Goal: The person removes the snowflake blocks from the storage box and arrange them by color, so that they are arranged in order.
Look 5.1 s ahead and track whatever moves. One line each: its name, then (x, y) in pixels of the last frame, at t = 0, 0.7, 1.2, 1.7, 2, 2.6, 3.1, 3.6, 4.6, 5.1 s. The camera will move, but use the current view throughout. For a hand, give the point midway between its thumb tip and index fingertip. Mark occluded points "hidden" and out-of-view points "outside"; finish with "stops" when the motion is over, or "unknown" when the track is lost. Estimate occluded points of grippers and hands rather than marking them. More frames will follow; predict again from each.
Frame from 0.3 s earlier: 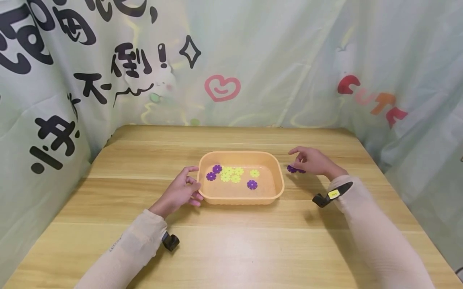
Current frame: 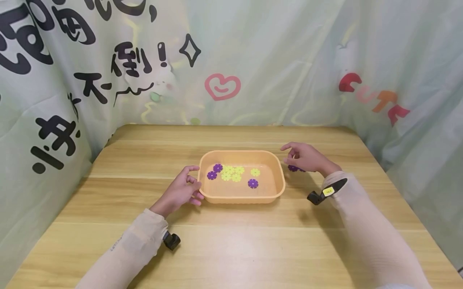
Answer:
purple snowflake block: (253, 183) (253, 183) (253, 183) (253, 183) (253, 183) (245, 179) (246, 178) (247, 176) (259, 164) (272, 161)
right hand: (287, 156) (267, 159) (258, 171) (258, 181) (260, 182) (249, 178) (252, 180) (254, 178) (260, 167) (274, 161)

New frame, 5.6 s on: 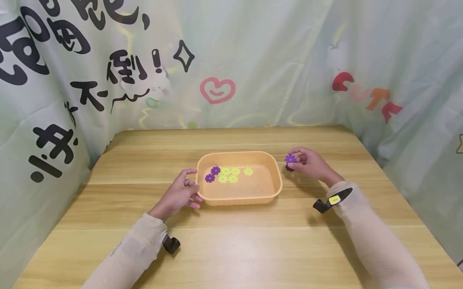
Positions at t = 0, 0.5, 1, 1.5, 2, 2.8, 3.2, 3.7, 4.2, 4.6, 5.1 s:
purple snowflake block: (291, 160) (310, 162) (320, 164) (320, 165) stops
right hand: (293, 161) (314, 162) (324, 166) (324, 166) (324, 167) (320, 165) (305, 157) (277, 153) (255, 158) (241, 163) (228, 169)

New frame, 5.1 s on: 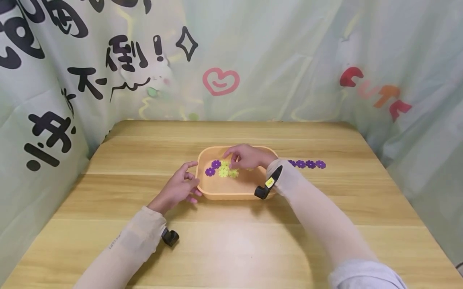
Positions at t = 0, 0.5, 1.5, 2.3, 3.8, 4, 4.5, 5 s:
purple snowflake block: (216, 165) (216, 165) (225, 163) (239, 158) (305, 151) (314, 154) (330, 160) (333, 163)
right hand: (230, 164) (222, 167) (227, 170) (241, 161) (307, 152) (316, 155) (333, 161) (335, 164)

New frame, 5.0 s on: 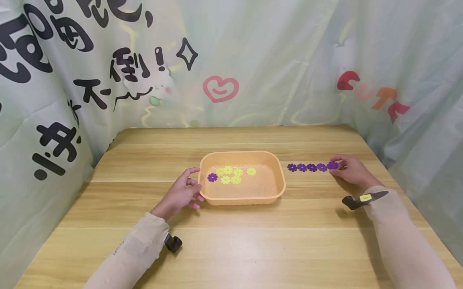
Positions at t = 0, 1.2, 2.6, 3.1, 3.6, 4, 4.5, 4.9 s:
right hand: (336, 166) (334, 167) (268, 153) (250, 155) (238, 167) (225, 173) (216, 178) (215, 180)

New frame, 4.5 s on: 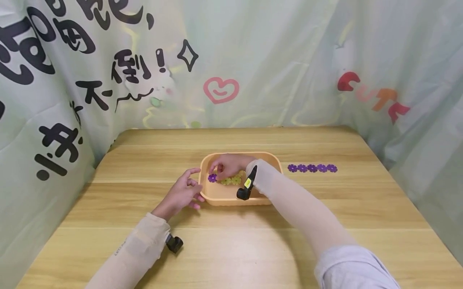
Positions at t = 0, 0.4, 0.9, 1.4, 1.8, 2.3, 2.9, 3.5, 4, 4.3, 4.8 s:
purple snowflake block: (213, 178) (212, 178) (214, 180) (215, 178) (217, 174) (225, 171) (240, 167) (258, 162) (270, 158) (279, 155) (296, 155)
right hand: (216, 179) (215, 181) (218, 182) (219, 181) (218, 178) (226, 176) (240, 173) (258, 166) (271, 160) (281, 158) (299, 158)

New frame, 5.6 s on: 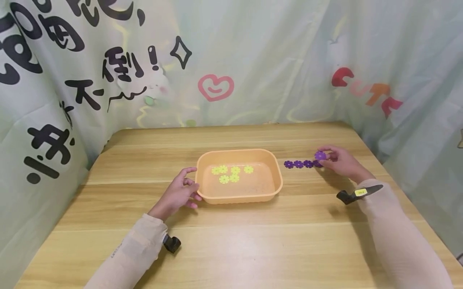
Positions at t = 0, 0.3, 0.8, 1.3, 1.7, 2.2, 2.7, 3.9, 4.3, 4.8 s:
purple snowflake block: (320, 156) (330, 158) (339, 160) (339, 161) (338, 162) (338, 163) (337, 163) hidden (337, 164) (337, 164)
right hand: (324, 157) (333, 158) (343, 158) (343, 161) (343, 162) (342, 163) (342, 163) (291, 152) (269, 151) (249, 161)

